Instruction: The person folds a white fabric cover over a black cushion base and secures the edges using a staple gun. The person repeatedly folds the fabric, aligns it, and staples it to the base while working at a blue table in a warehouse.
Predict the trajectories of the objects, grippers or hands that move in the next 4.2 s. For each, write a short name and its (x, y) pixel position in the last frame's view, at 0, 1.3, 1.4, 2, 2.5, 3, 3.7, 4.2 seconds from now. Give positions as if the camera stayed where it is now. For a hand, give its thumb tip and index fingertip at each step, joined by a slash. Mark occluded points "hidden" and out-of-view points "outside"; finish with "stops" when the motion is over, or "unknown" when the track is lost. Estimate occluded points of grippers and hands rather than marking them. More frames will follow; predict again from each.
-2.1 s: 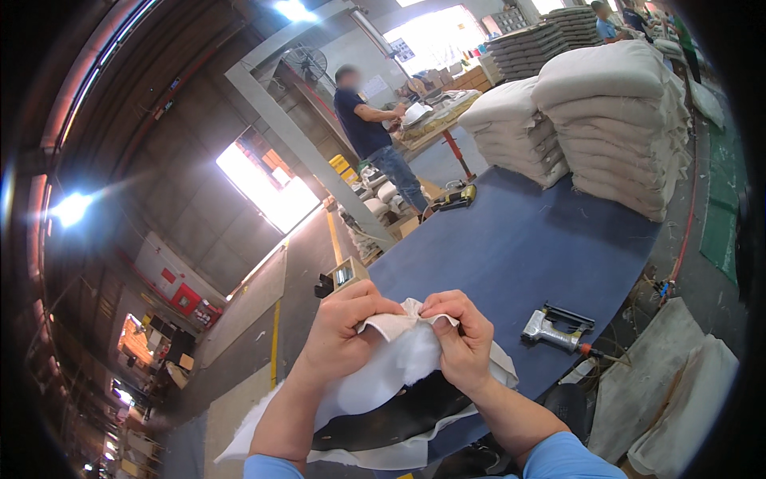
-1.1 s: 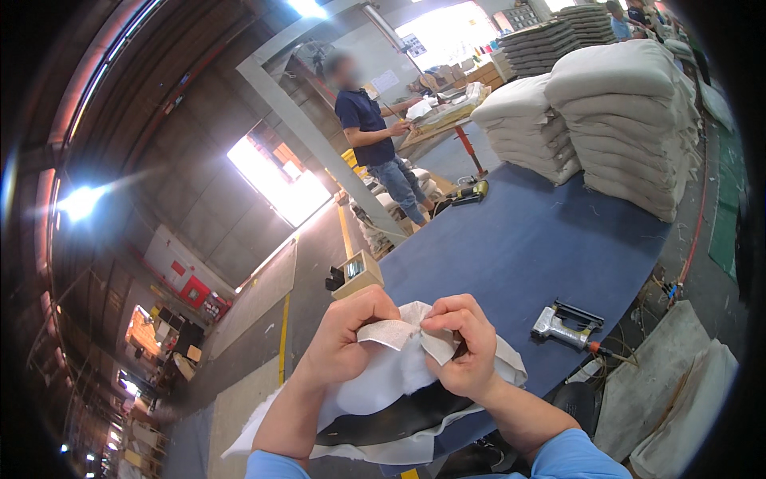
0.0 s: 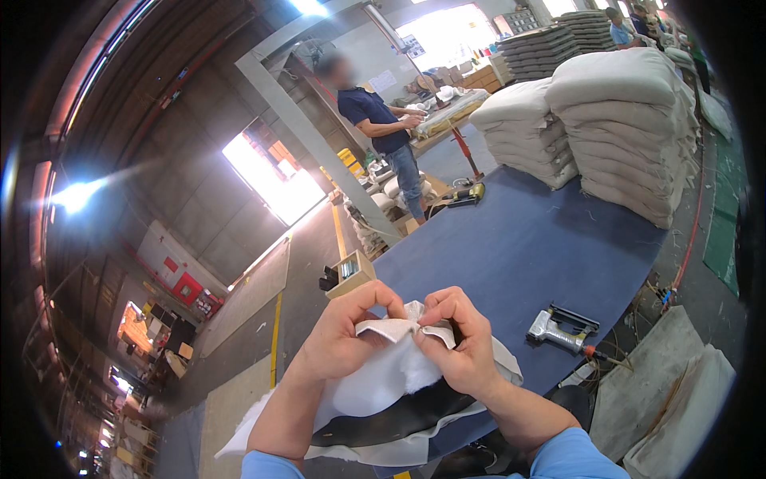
black seat cushion with white fabric cover: (389, 395) (371, 401) (373, 401) (375, 399) (376, 398) (369, 399) (378, 398) (383, 389)
left hand: (392, 329)/(401, 316) (382, 333)/(368, 338) (383, 334)/(369, 338) (380, 356)/(386, 346) (402, 349)/(401, 326) (371, 349)/(397, 330) (387, 344)/(409, 302) (379, 344)/(397, 320)
right hand: (417, 337)/(425, 325) (408, 337)/(412, 328) (410, 336)/(415, 328) (414, 340)/(416, 328) (415, 335)/(417, 326) (407, 334)/(414, 321) (418, 324)/(424, 314) (417, 324)/(415, 307)

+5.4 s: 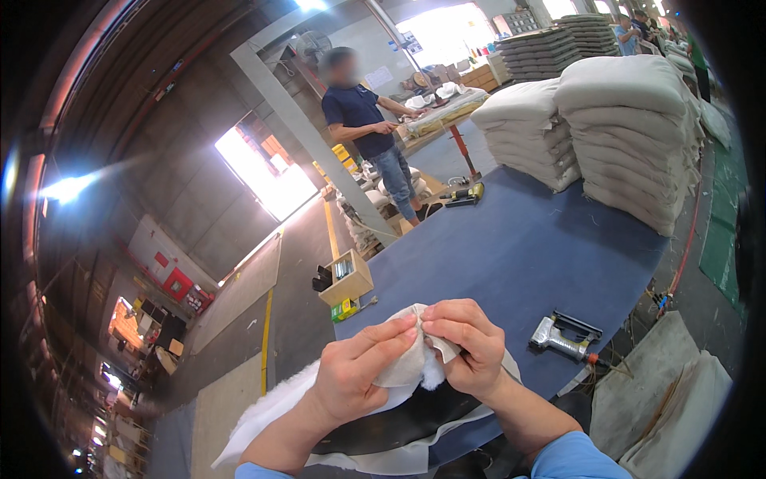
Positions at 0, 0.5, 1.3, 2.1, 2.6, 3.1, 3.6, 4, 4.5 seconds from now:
black seat cushion with white fabric cover: (391, 407) (390, 409) (390, 411) (390, 414) (386, 411) (382, 414) (383, 416) (375, 416) (386, 409)
left hand: (390, 366)/(415, 332) (393, 362)/(410, 331) (385, 361)/(407, 329) (375, 373)/(411, 333) (378, 374)/(404, 343) (371, 379)/(401, 351) (382, 375)/(406, 355) (387, 355)/(411, 331) (400, 324)/(412, 309)
right hand: (431, 338)/(428, 325) (425, 337)/(420, 318) (425, 335)/(424, 320) (424, 343)/(427, 336) (422, 346)/(425, 346) (420, 353)/(423, 352) (424, 353)/(423, 358) (426, 355)/(426, 364) (422, 354)/(418, 361)

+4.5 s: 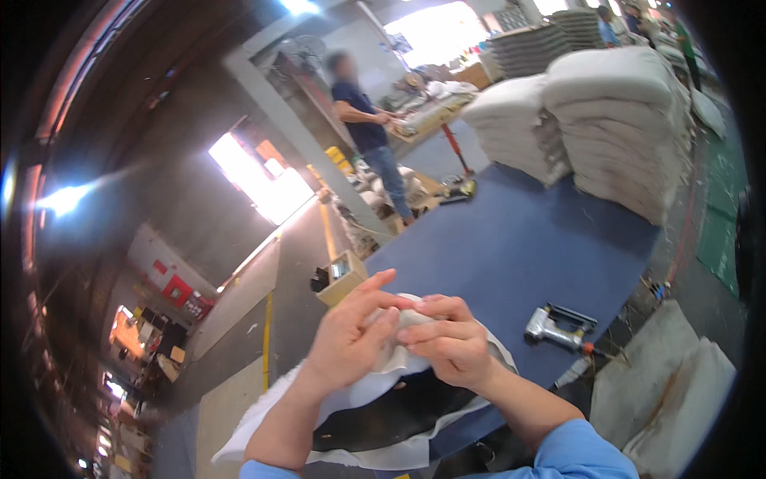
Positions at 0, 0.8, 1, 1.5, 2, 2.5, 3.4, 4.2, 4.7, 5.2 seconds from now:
black seat cushion with white fabric cover: (381, 398) (442, 379) (421, 394) (370, 414) (369, 421) (372, 419) (362, 411) (369, 417) (385, 410) (400, 400)
silver pneumatic staple gun: (558, 328) (552, 326) (548, 329) (515, 359) (495, 367) (484, 360) (552, 320) (538, 333) (566, 326) (578, 336)
left hand: (390, 315)/(401, 301) (387, 317)/(389, 300) (405, 324)/(405, 303) (429, 331)/(426, 305) (432, 329)/(432, 302) (425, 326)/(424, 296) (367, 348)/(370, 319) (408, 329)/(405, 295) (400, 319)/(406, 287) (404, 314)/(409, 284)
right hand: (413, 344)/(409, 350) (540, 335)/(542, 323) (547, 332)/(552, 309) (500, 377)/(505, 312) (473, 386)/(491, 319) (466, 381)/(484, 313) (539, 312)/(541, 300) (565, 304)/(532, 290) (571, 304)/(559, 296) (573, 321)/(571, 317)

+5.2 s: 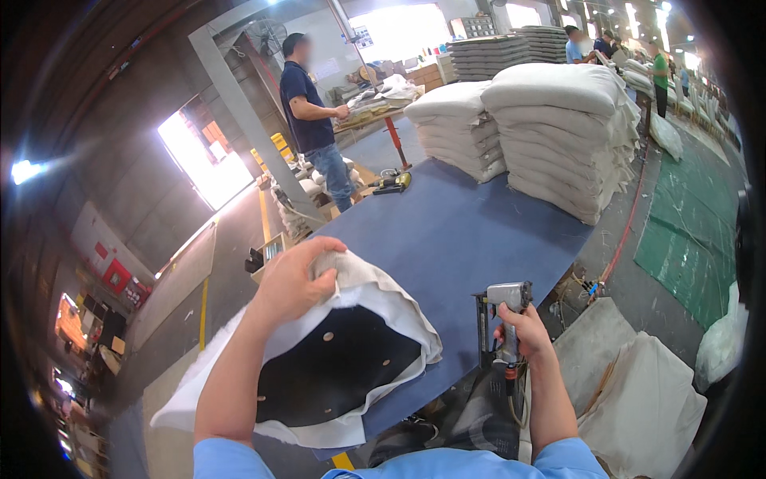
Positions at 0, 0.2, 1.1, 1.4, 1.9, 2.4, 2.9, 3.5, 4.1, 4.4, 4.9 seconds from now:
black seat cushion with white fabric cover: (326, 357) (341, 368) (395, 432) (395, 432) (395, 432) (395, 432) (395, 432) (364, 388) (239, 407) (286, 399) (359, 377)
silver pneumatic staple gun: (503, 317) (491, 310) (500, 278) (484, 281) (492, 298) (497, 296) (519, 294) (573, 343) (569, 367) (568, 369) (507, 303)
left hand: (331, 278)/(337, 252) (348, 307)/(359, 275) (441, 323)/(455, 321) (450, 290)/(473, 296) (476, 332)/(490, 324) (487, 343)/(503, 318) (488, 369)/(504, 320) (327, 432)/(326, 352) (119, 429)/(94, 403) (173, 357)/(166, 328) (345, 306)/(338, 302)
right hand: (498, 303)/(497, 301) (486, 293)/(487, 294) (521, 257)/(493, 251) (523, 249)/(478, 236) (531, 261)/(482, 252) (535, 254)/(490, 258) (560, 255)/(509, 252) (565, 329)/(577, 318) (561, 344)/(569, 342) (558, 345)/(565, 346) (499, 283)/(506, 285)

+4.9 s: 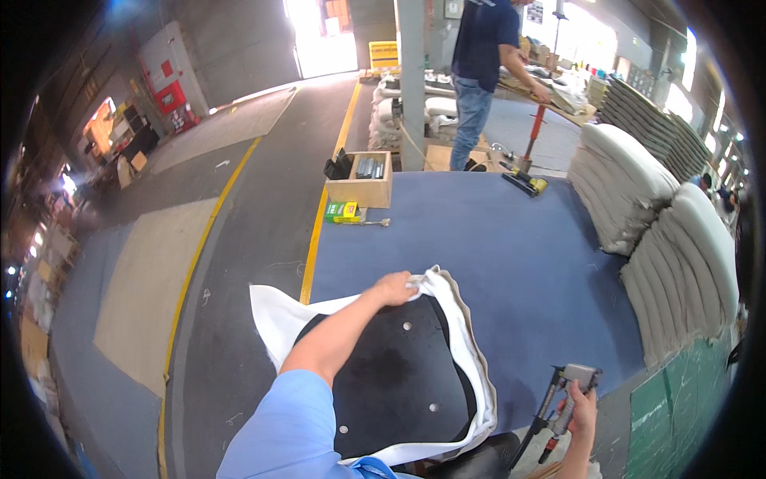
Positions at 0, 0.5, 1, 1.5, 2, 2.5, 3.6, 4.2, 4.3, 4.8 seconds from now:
black seat cushion with white fabric cover: (389, 371) (375, 362) stops
silver pneumatic staple gun: (566, 398) (519, 363) (517, 366) (511, 361) stops
strip of metal staples: hidden hidden hidden (378, 218) (390, 213) (372, 216) (353, 206) (359, 219) (371, 222) (364, 240)
left hand: (421, 289)/(412, 276) (348, 228)/(348, 225) (332, 227)/(340, 202) (340, 231)/(346, 210) (376, 216)/(377, 214) (373, 201)/(368, 198) (339, 196)/(338, 207) (349, 202)/(349, 212) (358, 202)/(357, 211) (343, 232)/(340, 235)
right hand: (575, 378)/(574, 379) (509, 349)/(518, 344) (505, 360)/(519, 345) (500, 359)/(517, 338) (498, 359)/(517, 338) (500, 362)/(516, 345) (499, 360)/(516, 340) stops

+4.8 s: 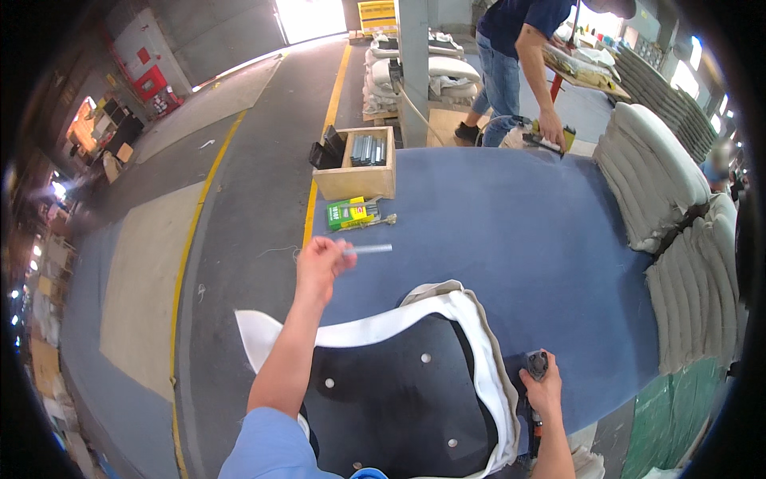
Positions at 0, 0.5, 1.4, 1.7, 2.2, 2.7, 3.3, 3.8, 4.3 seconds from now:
silver pneumatic staple gun: (534, 381) (556, 401) (588, 459) (588, 468) (591, 474) (595, 475) outside outside outside
strip of metal staples: (367, 249) (407, 401) (449, 426) outside outside (584, 476) hidden hidden hidden
left hand: (340, 240)/(336, 244) (380, 407)/(382, 401) (433, 443)/(435, 431) outside outside outside outside outside outside
right hand: (522, 374)/(541, 354) (552, 389)/(555, 380) (621, 460)/(616, 429) (616, 475)/(614, 436) outside/(619, 444) (618, 478)/(623, 455) outside outside/(557, 471) outside/(587, 476)

